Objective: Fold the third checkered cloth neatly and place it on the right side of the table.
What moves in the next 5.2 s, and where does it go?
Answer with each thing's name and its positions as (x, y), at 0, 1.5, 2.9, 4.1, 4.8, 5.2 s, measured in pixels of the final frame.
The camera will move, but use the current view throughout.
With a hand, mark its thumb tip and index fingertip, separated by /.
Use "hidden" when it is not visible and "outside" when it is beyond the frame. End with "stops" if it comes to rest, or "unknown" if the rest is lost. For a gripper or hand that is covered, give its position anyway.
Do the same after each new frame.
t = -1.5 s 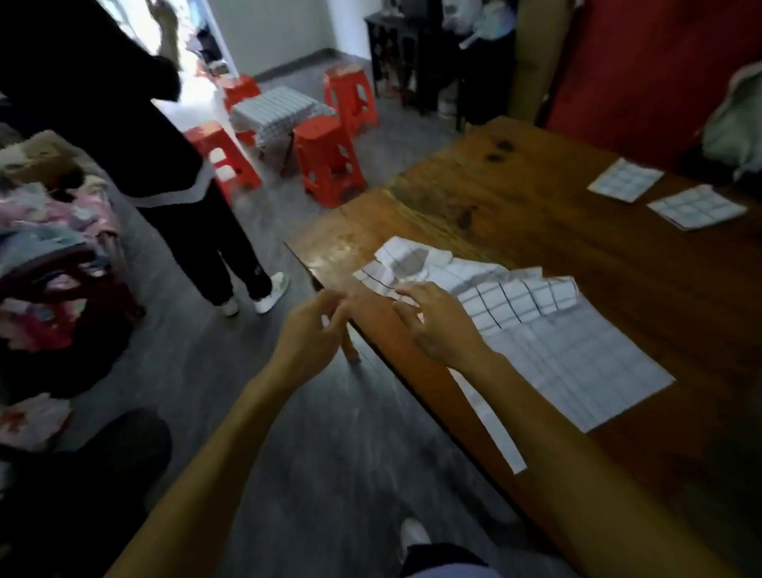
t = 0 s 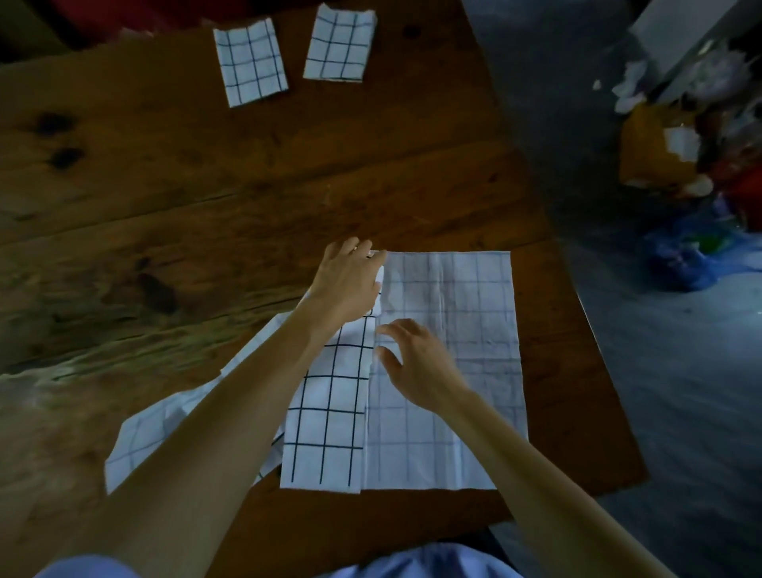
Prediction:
white checkered cloth: (411, 372) (460, 400) (511, 458) (492, 460) stops
left hand: (378, 278)/(382, 244) (339, 255)/(363, 236) outside (388, 418)/(381, 419) (425, 478)/(421, 465) (369, 575)/(369, 561)
right hand: (380, 344)/(378, 326) (448, 343)/(451, 318) (717, 483)/(691, 457) (570, 397)/(575, 393) (511, 472)/(504, 436) (489, 558)/(483, 508)

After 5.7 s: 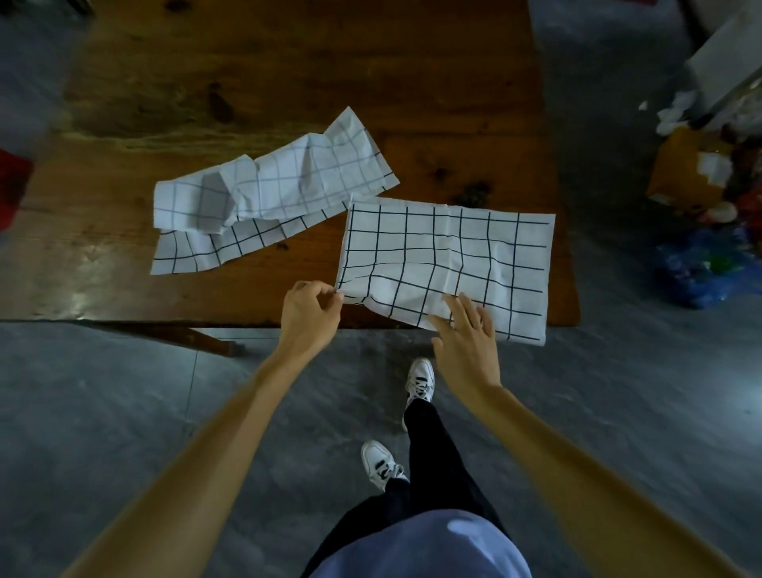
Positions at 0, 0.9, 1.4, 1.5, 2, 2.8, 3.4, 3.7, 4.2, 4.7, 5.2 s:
left hand: (338, 293)/(335, 295) (332, 292)/(334, 296) (401, 316)/(395, 278) (406, 312)/(394, 282) (419, 311)/(402, 276) (427, 300)/(409, 267) (427, 306)/(404, 270) (429, 292)/(405, 266) (406, 288)/(383, 256) (404, 298)/(384, 263) (409, 339)/(422, 289)
right hand: (436, 344)/(431, 318) (450, 345)/(453, 335) (436, 313)/(444, 284) (438, 307)/(448, 275) (446, 314)/(462, 286) (436, 283)/(450, 253) (455, 287)/(474, 258) (469, 281)/(485, 248) (470, 294)/(479, 266) stops

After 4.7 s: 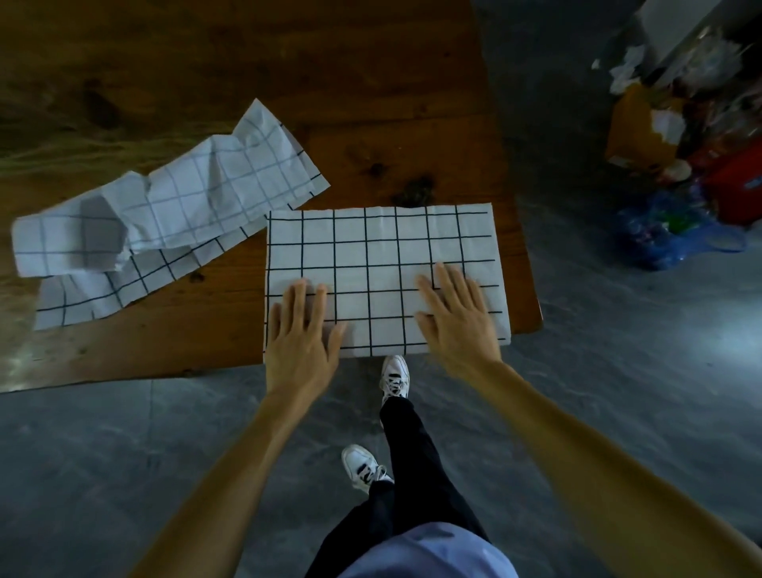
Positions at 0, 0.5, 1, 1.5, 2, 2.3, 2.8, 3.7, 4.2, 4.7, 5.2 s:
white checkered cloth: (385, 281) (385, 281) (385, 281) (385, 281) (387, 281) (385, 278) (381, 283) (297, 189) (358, 42) outside outside
left hand: (344, 324)/(319, 283) (360, 363)/(367, 308) (367, 360)/(372, 310) (356, 354)/(368, 308) (346, 358)/(350, 314) (370, 352)/(365, 304) (378, 294)/(368, 239) (246, 55)/(255, 64) outside unknown
right hand: (418, 310)/(422, 272) (425, 309)/(428, 272) (391, 344)/(399, 288) (410, 341)/(396, 294) (409, 333)/(401, 289) (413, 322)/(398, 280) (424, 285)/(390, 243) outside outside outside outside

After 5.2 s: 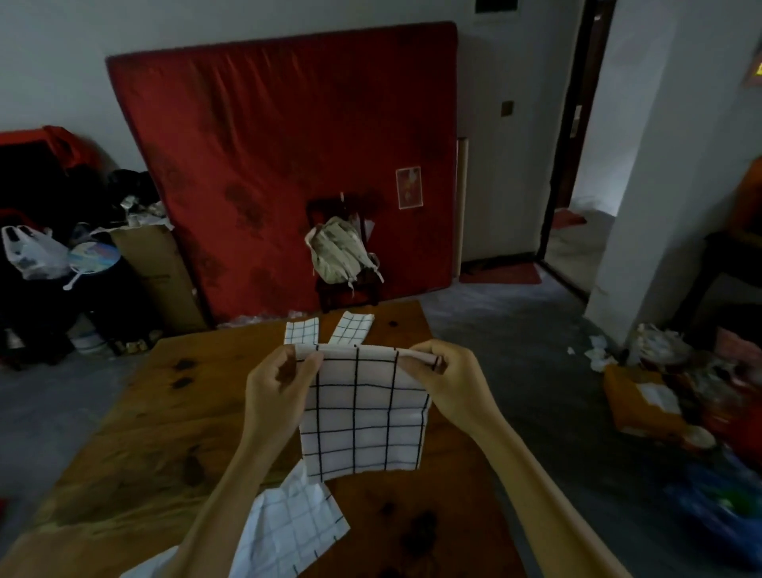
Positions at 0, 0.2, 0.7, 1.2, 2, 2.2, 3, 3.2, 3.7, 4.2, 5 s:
white checkered cloth: (363, 409) (373, 403) (373, 405) (365, 417) (338, 418) (332, 414) (359, 424) (373, 416) (376, 420) (344, 424) (376, 479)
left hand: (316, 356)/(320, 362) (318, 358)/(324, 355) (316, 356)/(325, 358) (319, 361)/(321, 352) (314, 387)/(320, 381) (307, 385)/(315, 384) (339, 391)/(342, 400) (323, 426)/(328, 424) (337, 400)/(338, 383) (314, 394)/(314, 397) (344, 420)/(345, 420)
right hand: (399, 360)/(399, 360) (401, 356)/(402, 356) (408, 354)/(405, 349) (416, 353)/(408, 357) (330, 361)/(330, 346) (338, 345)/(335, 340) (357, 366)/(356, 357) (377, 355)/(376, 345) (369, 371)/(366, 363) (383, 396)/(383, 390) (397, 413)/(397, 412)

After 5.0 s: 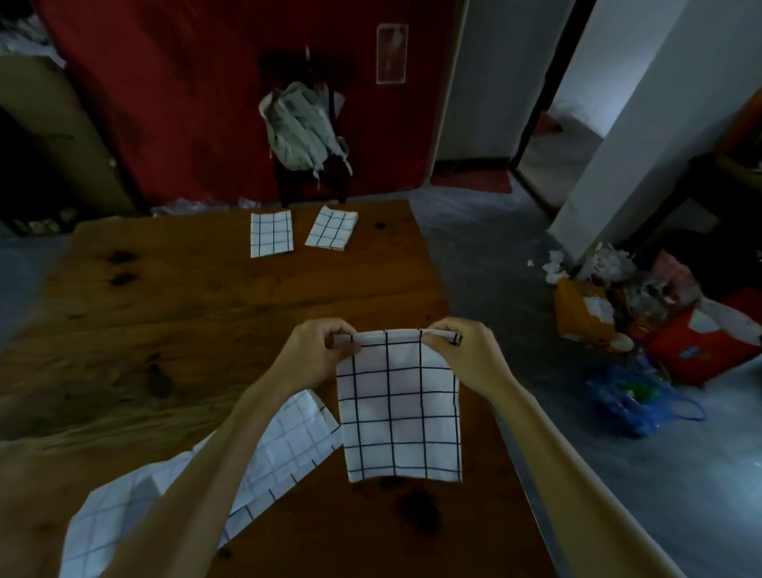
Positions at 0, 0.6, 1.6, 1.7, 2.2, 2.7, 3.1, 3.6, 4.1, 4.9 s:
white checkered cloth: (399, 405) (398, 385) (387, 400) (387, 401) (388, 401) (390, 386) (359, 344) (281, 391) (285, 417) (306, 371)
left hand: (362, 343)/(362, 343) (362, 356)/(366, 351) (359, 384)/(358, 362) (352, 388)/(356, 364) (363, 383)/(360, 366) (376, 367)/(377, 362) (338, 332)/(331, 341) (247, 363)/(232, 395) (224, 368)/(232, 394) (264, 305)/(271, 303)
right hand: (425, 337)/(422, 335) (420, 355)/(417, 352) (396, 384)/(396, 364) (400, 385)/(399, 367) (403, 385)/(405, 368) (380, 368)/(377, 359) (373, 325)/(372, 334) (318, 348)/(308, 348) (328, 358)/(336, 389) (419, 386)/(414, 398)

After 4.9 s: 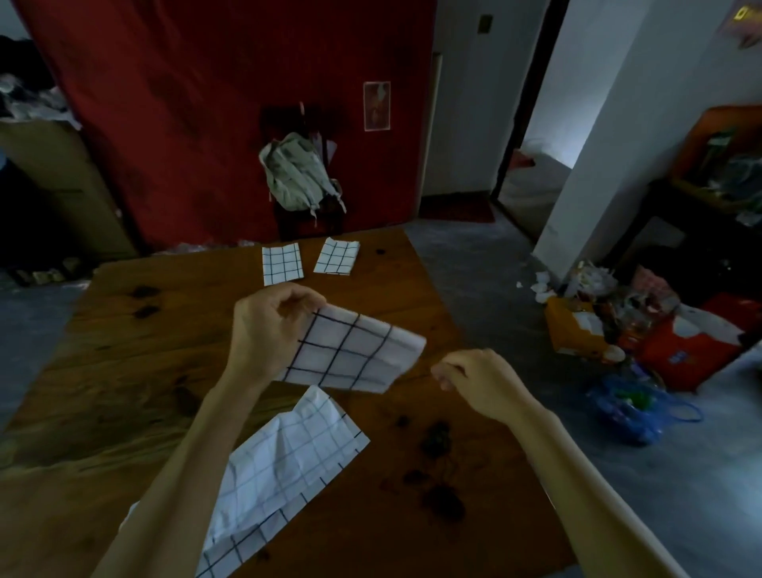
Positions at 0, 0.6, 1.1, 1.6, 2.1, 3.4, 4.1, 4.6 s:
white checkered cloth: (348, 352) (354, 383) (354, 378) (358, 373) (363, 368) (376, 454) (677, 473) outside
left hand: (311, 299)/(318, 297) (342, 327)/(350, 327) (333, 330)/(341, 325) unknown
right hand: (438, 367)/(434, 380) (363, 349)/(364, 358) (415, 386)/(411, 395) unknown

